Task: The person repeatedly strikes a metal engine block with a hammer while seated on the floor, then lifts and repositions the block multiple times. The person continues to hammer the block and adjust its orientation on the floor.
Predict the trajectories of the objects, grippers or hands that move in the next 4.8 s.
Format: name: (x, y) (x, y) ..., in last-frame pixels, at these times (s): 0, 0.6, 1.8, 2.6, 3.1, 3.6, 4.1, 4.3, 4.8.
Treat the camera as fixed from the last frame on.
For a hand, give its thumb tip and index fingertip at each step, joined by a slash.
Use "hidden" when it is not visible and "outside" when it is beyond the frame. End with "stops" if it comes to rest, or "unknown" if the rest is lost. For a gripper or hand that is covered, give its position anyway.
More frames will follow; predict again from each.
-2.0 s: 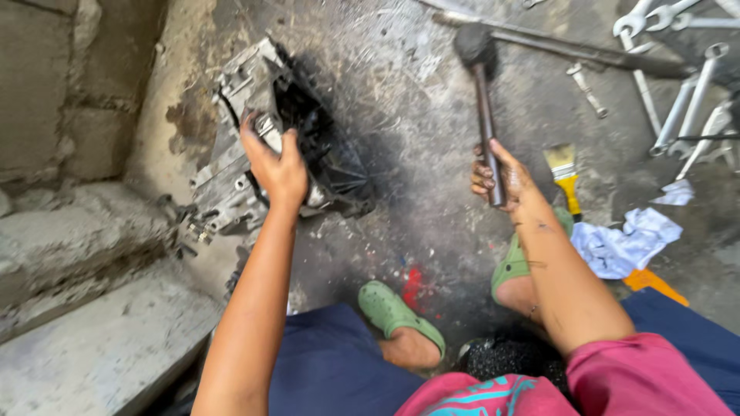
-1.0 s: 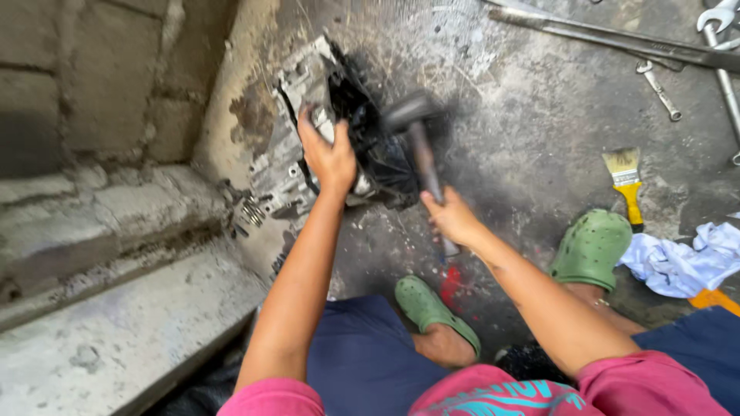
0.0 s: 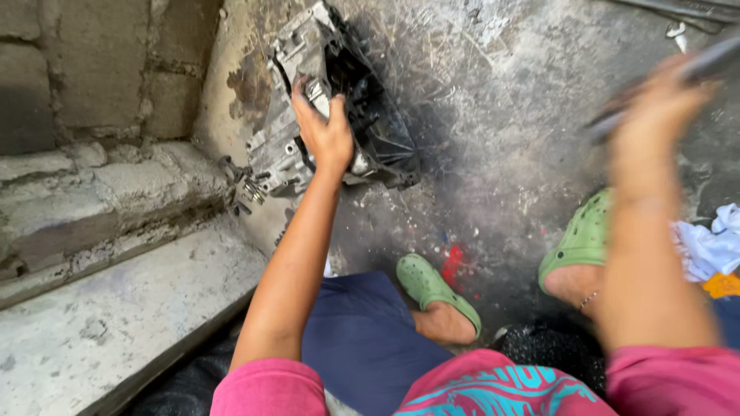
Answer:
gray metal engine block: (327, 112) (326, 115) (318, 113) (299, 143) (312, 125) (308, 129) (304, 128) stops
black rubber mallet with metal handle: (700, 67) (601, 79) (458, 124) (600, 75) stops
left hand: (337, 99)/(301, 79) (338, 102)/(302, 82) (339, 103)/(301, 82) (338, 92)/(312, 78) (270, 130)/(267, 121) (324, 169)/(282, 151) (323, 160)/(295, 146) (322, 161)/(298, 147) (337, 173)/(290, 146)
right hand: (663, 59)/(656, 64) (591, 118)/(550, 114) (503, 119)/(503, 126) (445, 54)/(447, 51) (342, 95)/(373, 75) (340, 96)/(369, 81) (336, 101)/(364, 89) stops

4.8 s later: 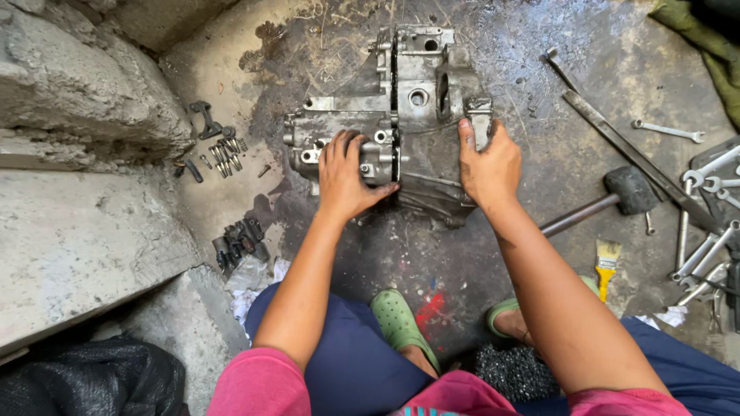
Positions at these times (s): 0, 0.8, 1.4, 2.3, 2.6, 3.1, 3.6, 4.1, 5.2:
left hand: (395, 187)/(362, 136) (398, 189)/(361, 137) (403, 86)/(372, 52) (384, 72)/(359, 65) (350, 126)/(327, 106) (324, 114)/(327, 128) (317, 109)/(333, 132) (315, 110)/(326, 139) (320, 112)/(331, 138)
right hand: (463, 122)/(483, 127) (461, 126)/(487, 131) (460, 136)/(482, 148) (460, 133)/(481, 142) (458, 131)/(480, 138) stops

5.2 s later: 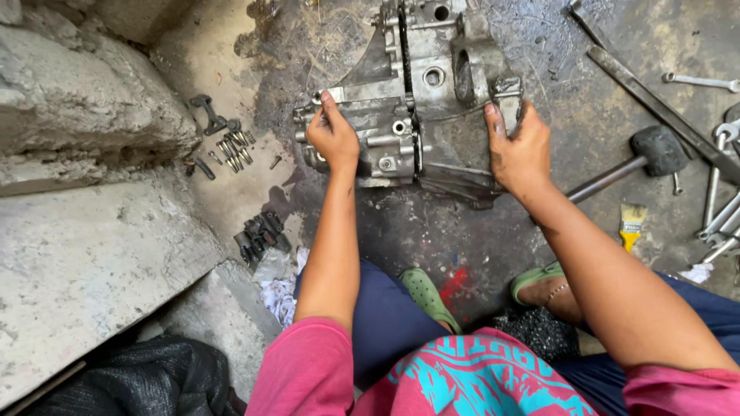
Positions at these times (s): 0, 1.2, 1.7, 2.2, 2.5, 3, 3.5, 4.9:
gray metal engine block: (414, 106) (426, 113) (405, 116) (390, 96) (407, 106) (406, 102) (412, 94) (365, 127)
left hand: (327, 95)/(340, 121) (329, 95)/(334, 97) (300, 113)/(296, 112) (312, 96)/(306, 100) (298, 93)/(292, 103) (287, 79)/(290, 108) (307, 90)/(300, 104) (306, 184)/(314, 188)
right hand: (489, 107)/(506, 107) (473, 69)/(496, 63) (480, 63)/(479, 67) unknown

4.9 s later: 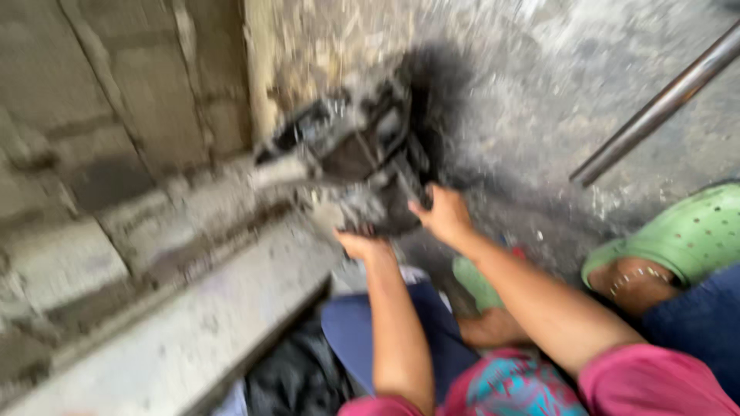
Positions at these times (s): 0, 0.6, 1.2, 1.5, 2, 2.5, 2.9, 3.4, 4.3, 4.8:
gray metal engine block: (353, 156) (357, 150) (353, 142) (355, 134) (355, 139) (358, 142) (357, 151) (358, 147) (357, 147) (348, 133)
left hand: (327, 226)/(345, 219) (292, 134)/(277, 149) (286, 87)/(272, 95) (279, 90)/(262, 104) (291, 99)/(272, 110) (299, 116)/(282, 126) (311, 144)/(290, 150) (321, 144)/(299, 158) (300, 116)/(281, 128) (368, 104)/(338, 109)
right hand: (409, 204)/(428, 195) (409, 200)/(429, 188) (384, 206)/(408, 192) (384, 208)/(408, 192) (391, 207)/(414, 193) (406, 204)/(429, 185) (420, 204)/(442, 190) (431, 200)/(451, 193) (403, 211)/(421, 207) (366, 201)/(376, 204)

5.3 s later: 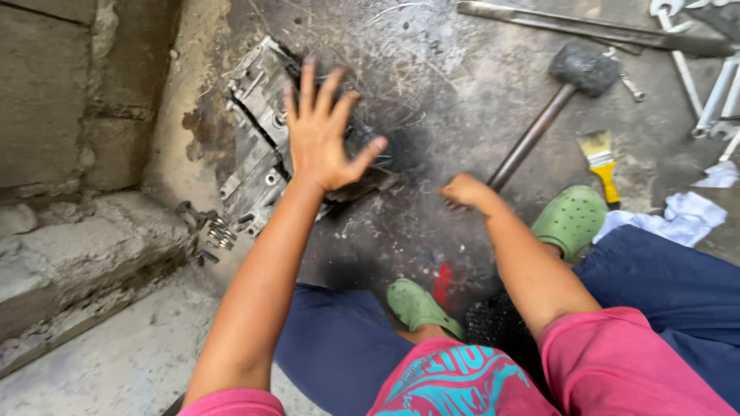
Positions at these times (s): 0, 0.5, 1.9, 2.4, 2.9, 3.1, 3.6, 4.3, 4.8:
gray metal engine block: (301, 139) (296, 137) (278, 157) stops
black rubber mallet with metal handle: (555, 106) (572, 104) (476, 168) (421, 176) (469, 149) (476, 137) (392, 176) (458, 165) (477, 157)
left hand: (372, 138)/(345, 97) (328, 131)/(261, 118) (340, 142)/(274, 132) (340, 143)/(274, 134) (341, 136)/(272, 132) (344, 137)/(272, 131) (345, 140)/(274, 136) (344, 142)/(275, 136) (340, 144)/(274, 139)
right hand: (427, 190)/(439, 203) (514, 120)/(540, 116) (481, 142)/(465, 165) (420, 158)/(410, 189) (463, 123)/(446, 143) (474, 129)/(463, 150) (400, 149)/(398, 178) (451, 143)/(444, 174) (472, 120)/(459, 144)

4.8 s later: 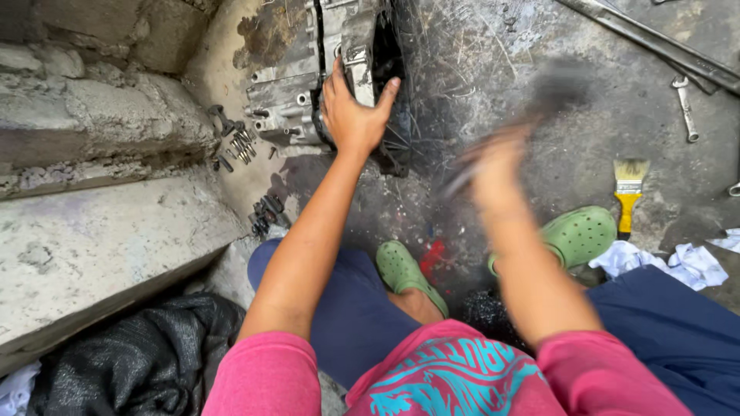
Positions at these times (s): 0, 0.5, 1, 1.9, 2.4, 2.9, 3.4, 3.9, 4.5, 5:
black rubber mallet with metal handle: (526, 121) (700, 139) (682, 84) (632, 96) (729, 130) (475, 130) (563, 90) (724, 125) (690, 141) (608, 76)
left hand: (393, 85)/(332, 60) (396, 88)/(335, 62) (386, 91)/(335, 65) (375, 56)/(328, 50) (382, 57)/(328, 50) (376, 58)/(326, 49) (376, 60)/(326, 51) (376, 65)/(326, 54) stops
right hand: (529, 100)/(506, 123) outside/(704, 106) (694, 67)/(641, 84) (598, 92)/(568, 117) outside/(703, 82) (475, 150)/(467, 168) (532, 107)/(516, 123) outside/(711, 80) (711, 95)/(676, 116) (589, 110)/(567, 128)

